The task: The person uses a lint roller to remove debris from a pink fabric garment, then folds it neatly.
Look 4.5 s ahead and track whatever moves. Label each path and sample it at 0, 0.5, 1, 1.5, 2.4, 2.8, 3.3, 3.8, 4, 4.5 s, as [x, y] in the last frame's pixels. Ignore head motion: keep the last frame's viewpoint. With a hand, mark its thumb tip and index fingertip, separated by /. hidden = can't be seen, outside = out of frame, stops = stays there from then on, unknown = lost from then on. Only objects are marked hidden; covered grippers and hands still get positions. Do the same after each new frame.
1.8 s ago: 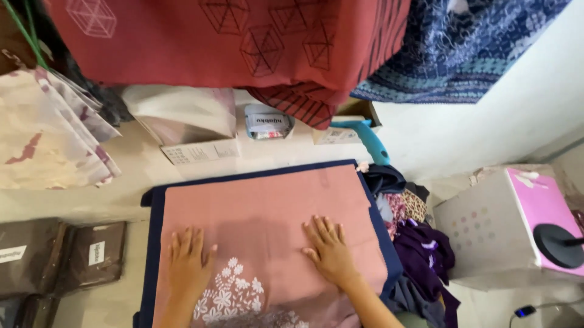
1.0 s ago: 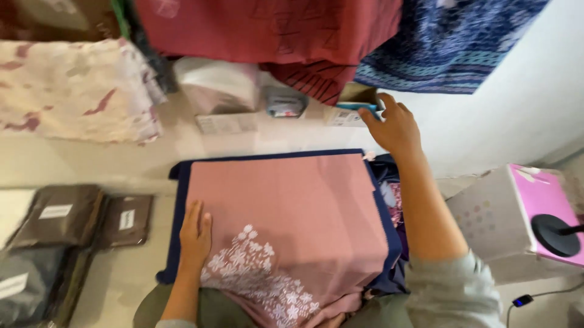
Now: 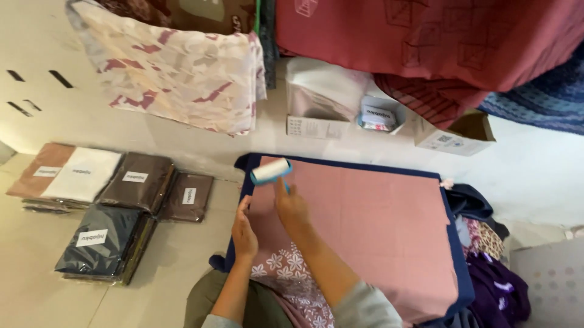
blue lint roller: [275, 174] [324, 254] [317, 174] [356, 273] [377, 244] [400, 240] [399, 216] [425, 244] [421, 189] [445, 267]
left hand: [238, 216]/[247, 198] [272, 217]/[272, 204] [280, 221]/[272, 203] [281, 221]/[273, 201] [281, 222]/[271, 202] [279, 222]/[269, 202] stops
right hand: [283, 195]/[279, 180] [334, 285]/[336, 269] [322, 198]/[323, 179] [369, 307]/[371, 293] [380, 280]/[387, 256] [402, 275]/[409, 252] [403, 245]/[407, 226] [427, 277]/[435, 257] [425, 212]/[427, 198] [449, 302]/[458, 281]

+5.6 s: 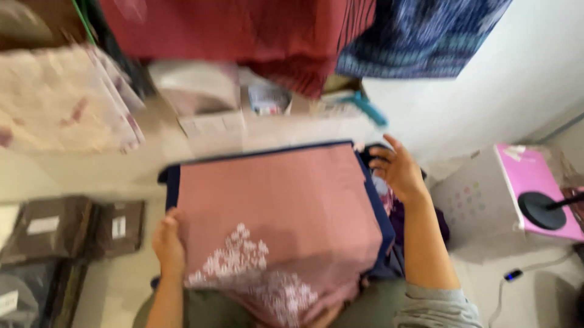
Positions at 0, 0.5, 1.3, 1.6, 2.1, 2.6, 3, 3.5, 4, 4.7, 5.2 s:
pink fabric with white flowers: [276, 228] [275, 223] [278, 233] [281, 228] [279, 206] [277, 204] [274, 199] [276, 210] [282, 215] stops
left hand: [169, 219]/[175, 213] [165, 286]/[167, 295] [169, 280]/[174, 286] [153, 205]/[157, 212] [186, 169]/[184, 171] [188, 177]/[184, 178] [205, 231]/[198, 217] [201, 253]/[192, 232] [201, 253]/[192, 233] [201, 253]/[192, 233] [206, 241]/[196, 224]
right hand: [394, 144]/[381, 139] [385, 248]/[381, 241] [392, 236]/[393, 237] [396, 164]/[402, 173] [358, 145]/[362, 150] [355, 153]/[362, 152] [367, 221]/[375, 211] [373, 241]/[382, 237] [379, 237]/[394, 235] [385, 236]/[403, 236] [357, 230]/[360, 218]

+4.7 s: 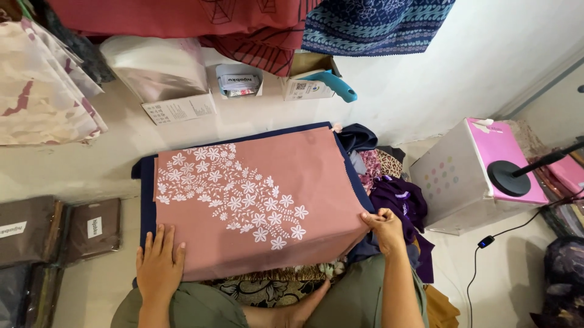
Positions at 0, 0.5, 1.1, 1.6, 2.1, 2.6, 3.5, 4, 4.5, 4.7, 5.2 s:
blue lint roller: [331, 82] [331, 82] [331, 82] [331, 82] [331, 82] [330, 73] [221, 230] [254, 188] [258, 183] [303, 230] [272, 139]
left hand: [182, 246]/[171, 227] [186, 234]/[175, 218] [197, 214]/[182, 196] [193, 199]/[178, 181] [185, 199]/[167, 181] [145, 219]/[143, 203] [148, 226]/[140, 210] [208, 214]/[193, 194] stops
right hand: [364, 216]/[380, 215] [336, 212]/[338, 200] [324, 180]/[333, 162] [284, 176]/[279, 158] [358, 112]/[350, 115] [336, 99]/[345, 82] [244, 240]/[236, 224] [264, 211]/[264, 190] [268, 210]/[269, 188] [316, 261]/[317, 234] [279, 161]/[281, 144]

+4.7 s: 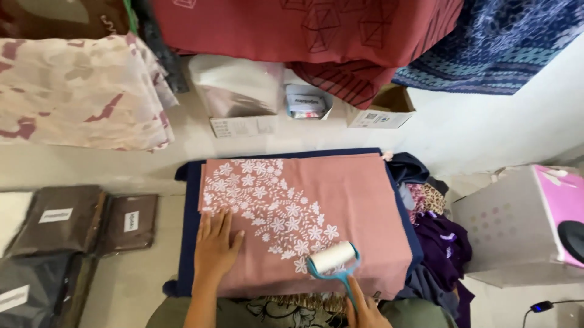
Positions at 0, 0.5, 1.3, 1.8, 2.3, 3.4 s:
blue lint roller: [336, 264] [314, 163] [365, 204] [366, 197] [384, 210] [398, 102]
right hand: [345, 300]/[350, 272] [319, 186]/[323, 168] [366, 235]/[372, 216] [372, 226]/[375, 206] [388, 241]/[395, 221] [420, 130]/[414, 109]

